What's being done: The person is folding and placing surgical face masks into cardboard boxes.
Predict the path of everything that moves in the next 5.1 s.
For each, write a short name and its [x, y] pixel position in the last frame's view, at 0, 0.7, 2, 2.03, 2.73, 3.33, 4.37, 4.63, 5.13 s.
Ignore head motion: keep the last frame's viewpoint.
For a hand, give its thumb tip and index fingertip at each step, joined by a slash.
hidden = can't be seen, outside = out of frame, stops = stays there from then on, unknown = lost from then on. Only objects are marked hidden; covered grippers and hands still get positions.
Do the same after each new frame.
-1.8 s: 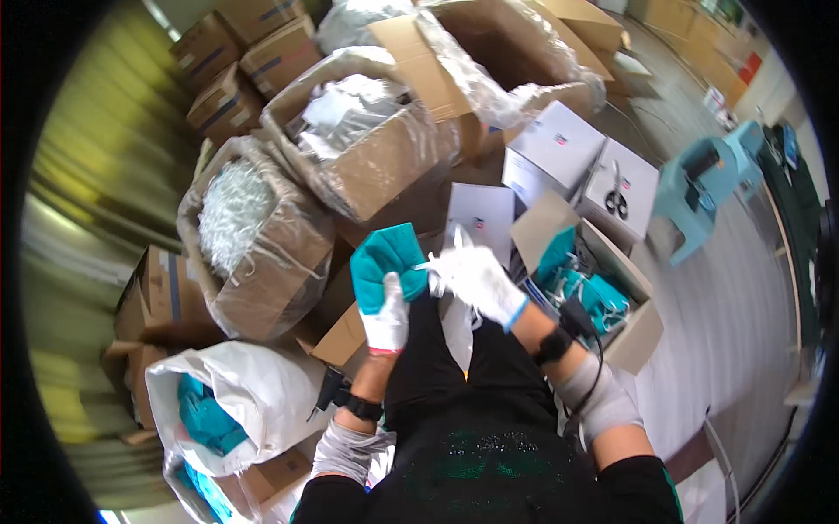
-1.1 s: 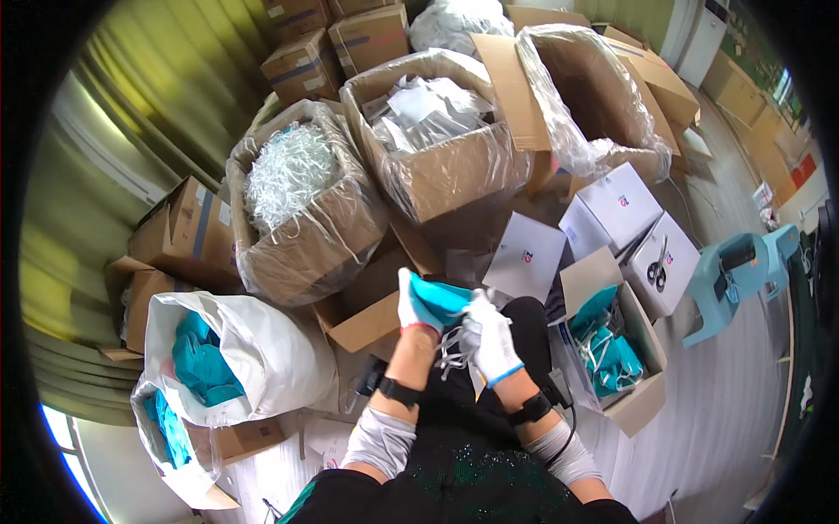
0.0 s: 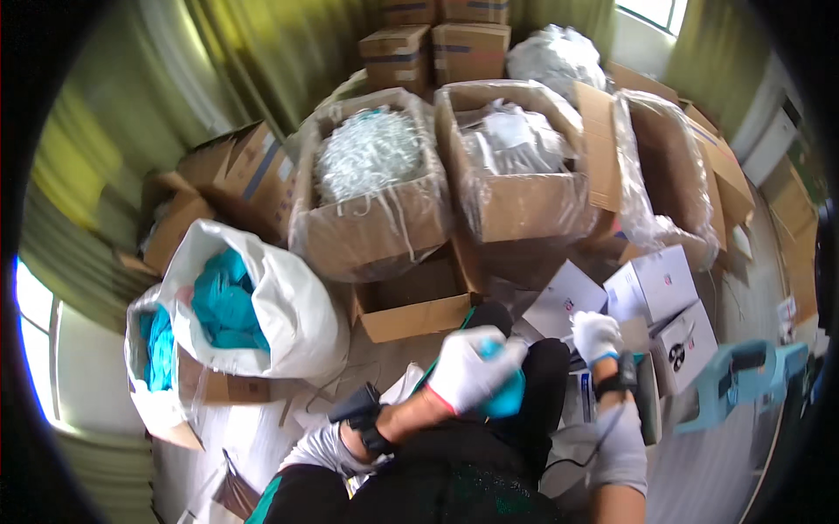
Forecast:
teal face mask: [502, 384] [210, 274] hidden hidden hidden hidden hidden hidden hidden
bundle of white elastic straps: [587, 321] [504, 340] [578, 333] [579, 334] [505, 364] [566, 437] [611, 383] [603, 378] [611, 375]
left hand: [516, 347]/[498, 360] [226, 296]/[222, 301] [540, 363]/[542, 382] [539, 365]/[538, 385] [487, 389]/[492, 388] [519, 428]/[499, 431] [564, 406]/[563, 423] [574, 402]/[572, 416] [564, 407]/[558, 418]
right hand: [572, 322]/[576, 324] [505, 314]/[507, 330] [609, 290]/[602, 310] [611, 290]/[603, 309] [497, 370]/[496, 380] [544, 462]/[551, 451] [640, 350]/[638, 373] [631, 351]/[624, 376] [643, 350]/[632, 366]

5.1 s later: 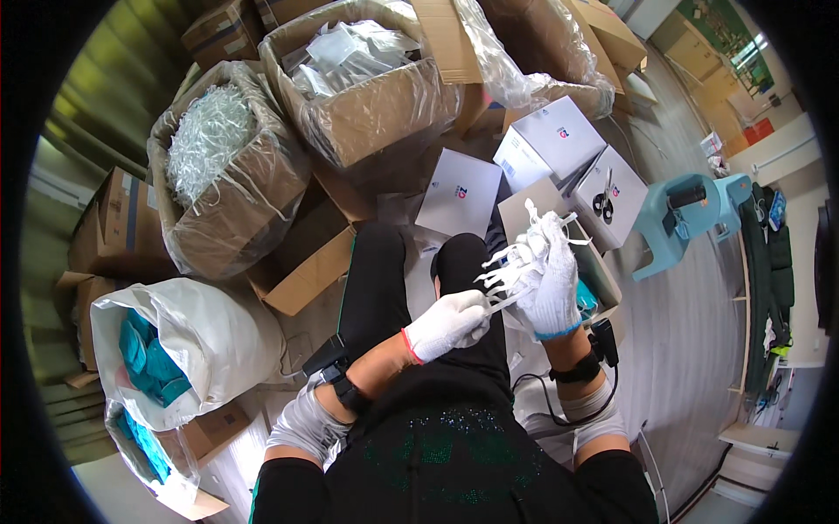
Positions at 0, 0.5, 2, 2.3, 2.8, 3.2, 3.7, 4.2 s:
bundle of white elastic straps: [527, 257] [528, 258] [523, 260] [524, 258] [455, 307] [448, 324] [482, 343] [537, 354]
left hand: [488, 310]/[486, 323] [478, 306]/[479, 276] [455, 279]/[447, 251] [454, 283]/[455, 273] [450, 291]/[447, 282] [443, 320]/[440, 318] [443, 353]/[439, 357] [365, 317]/[359, 315]
right hand: [556, 217]/[548, 239] [555, 222]/[546, 243] [551, 236]/[536, 237] [543, 235]/[526, 242] [450, 305]/[442, 312] [442, 323]/[442, 331] [479, 368]/[469, 352] [563, 336]/[553, 337]

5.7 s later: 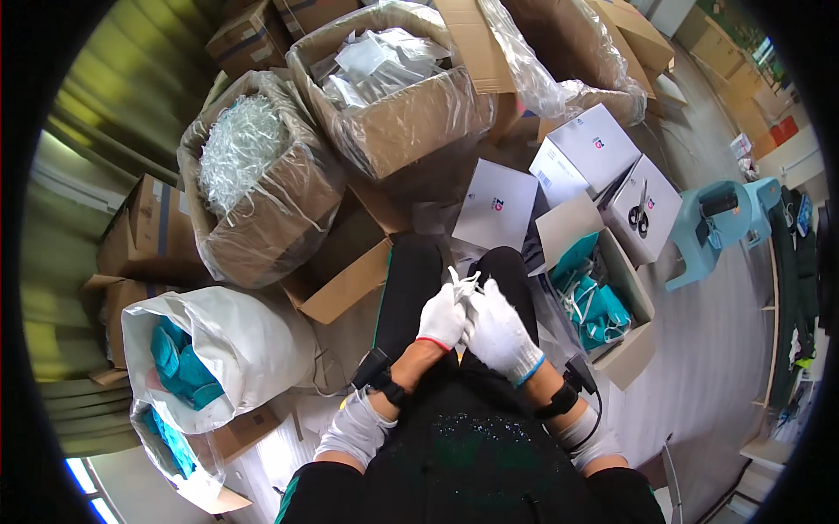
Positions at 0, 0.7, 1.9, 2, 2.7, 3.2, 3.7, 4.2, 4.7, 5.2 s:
bundle of white elastic straps: [465, 291] [292, 232] hidden hidden hidden hidden hidden hidden hidden hidden
stack of teal face masks: hidden hidden [593, 307] [596, 309] [644, 304] [625, 283] [619, 250] [630, 272] [611, 243] [600, 252]
bundle of white elastic straps: hidden hidden hidden hidden hidden hidden hidden hidden [626, 297] [587, 316]
left hand: [460, 296]/[459, 294] [288, 220]/[298, 222] [459, 284]/[465, 275] [463, 293]/[471, 289] [587, 309]/[597, 305] [620, 271]/[615, 263] [610, 243]/[606, 241] [626, 285]/[626, 266] [611, 253]/[610, 243] [603, 264]/[600, 259]
right hand: [469, 305]/[452, 300] [513, 340]/[508, 343] [611, 319]/[618, 299] [616, 322]/[622, 303] [657, 326]/[660, 323] [666, 341]/[667, 337] [663, 337]/[666, 328] [631, 298]/[624, 299] [669, 309]/[664, 283] [607, 294]/[593, 297]

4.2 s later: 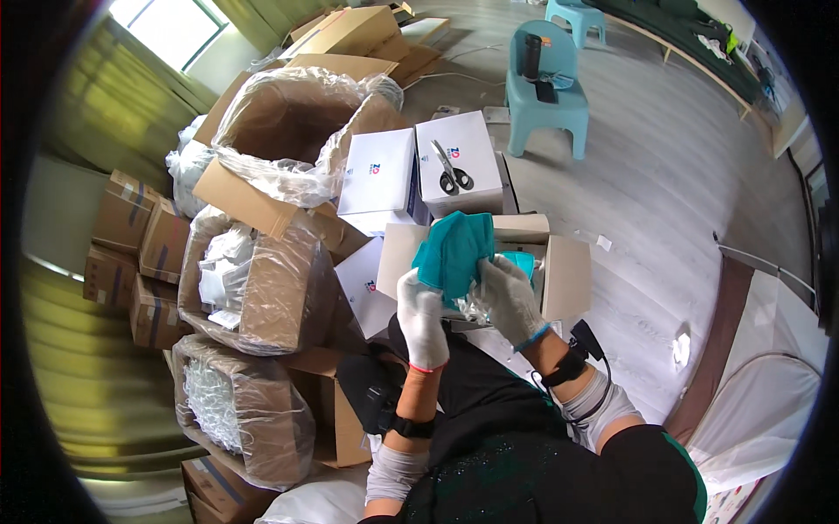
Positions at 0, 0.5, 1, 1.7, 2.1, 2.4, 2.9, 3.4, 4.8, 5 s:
stack of teal face masks: [455, 253] [410, 260] [419, 269] [385, 280] [405, 284] [402, 297] [389, 317] [367, 353] [362, 391] [303, 407]
bundle of white elastic straps: hidden [462, 281] [454, 324] [446, 291] [453, 308] [436, 335] [419, 272] [430, 404] [401, 199] [390, 275]
left hand: [439, 283]/[429, 266] [402, 278]/[404, 265] [422, 279]/[423, 274] [382, 289]/[395, 290] [415, 297]/[419, 297] [405, 305]/[403, 295] [400, 331]/[401, 322] [350, 376]/[368, 384] [370, 401]/[365, 391] [309, 420]/[315, 417]
right hand: [483, 265]/[479, 271] [503, 247]/[490, 224] [446, 297]/[447, 305] [470, 290]/[489, 294] [452, 279]/[444, 239] [427, 320]/[438, 342] [436, 209]/[434, 217] [384, 352]/[366, 335] [396, 188]/[394, 200] [395, 242]/[392, 256]

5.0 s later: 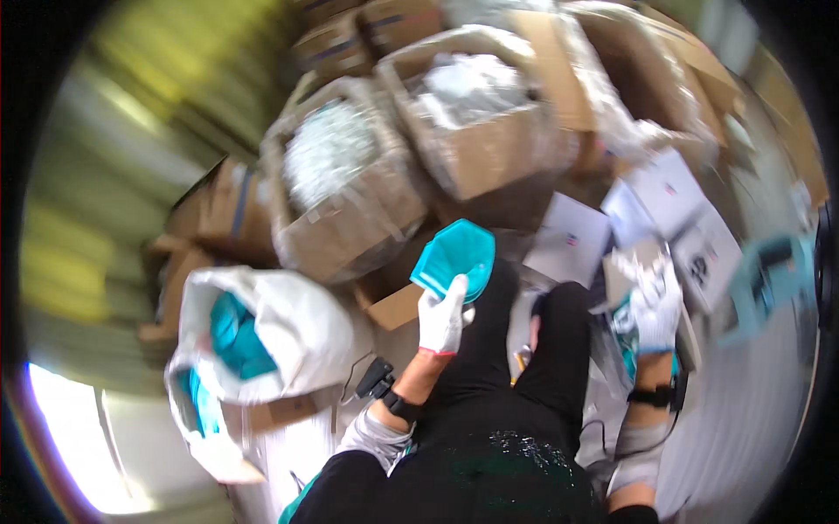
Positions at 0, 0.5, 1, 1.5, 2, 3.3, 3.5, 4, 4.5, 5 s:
stack of teal face masks: [455, 259] [213, 335] hidden hidden hidden hidden hidden hidden hidden hidden
bundle of white elastic straps: [640, 272] [587, 298] [582, 303] [601, 317] [587, 311] [667, 220] [623, 269] [609, 294] [612, 301] [597, 311]
left hand: [458, 279]/[461, 282] [238, 319]/[248, 313] [522, 312]/[527, 270] [571, 334]/[581, 320] [566, 338]/[557, 361] [529, 352]/[529, 358] [554, 305]/[564, 308] [580, 295]/[591, 333] [577, 311]/[580, 336] [574, 304]/[582, 325]
right hand: [666, 261]/[661, 267] [614, 259]/[606, 274] [613, 249]/[599, 259] [634, 261]/[624, 271] [605, 289]/[594, 292] [665, 200]/[664, 224] [647, 212]/[650, 246] [634, 219]/[640, 254] [644, 228]/[645, 259] [623, 244]/[620, 272]

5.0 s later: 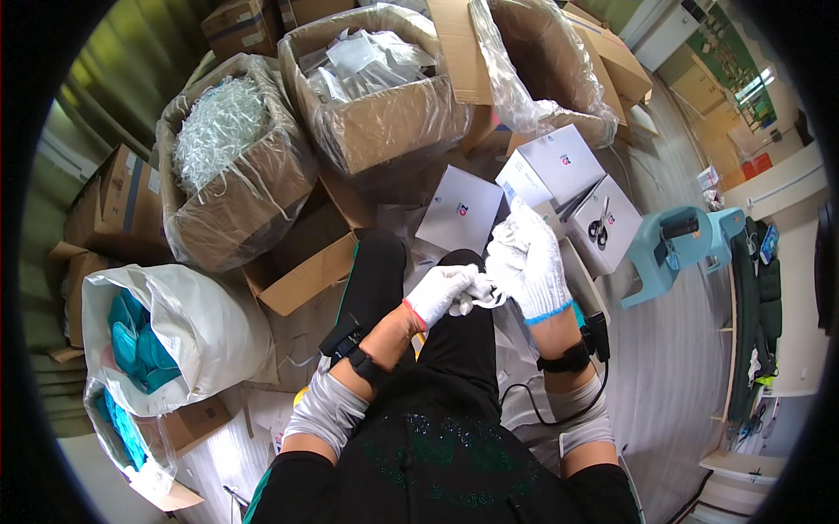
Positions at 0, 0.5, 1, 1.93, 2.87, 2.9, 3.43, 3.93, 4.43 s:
bundle of white elastic straps: [498, 272] [531, 252] [491, 328] [563, 302] [394, 267] [391, 263] [241, 192] hidden hidden
left hand: [472, 268]/[483, 289] [493, 313]/[488, 330] [477, 328]/[469, 344] [297, 229]/[302, 237] [391, 265]/[398, 258] [386, 261]/[394, 255] [233, 171]/[254, 173] [305, 292]/[304, 286] [314, 275]/[321, 273]
right hand: [521, 204]/[520, 231] [544, 211]/[533, 221] [478, 344]/[475, 344] [588, 286]/[582, 311] [413, 320]/[405, 297] [411, 325]/[402, 304] [476, 342]/[466, 343] [469, 342]/[461, 346] [548, 337]/[573, 310]

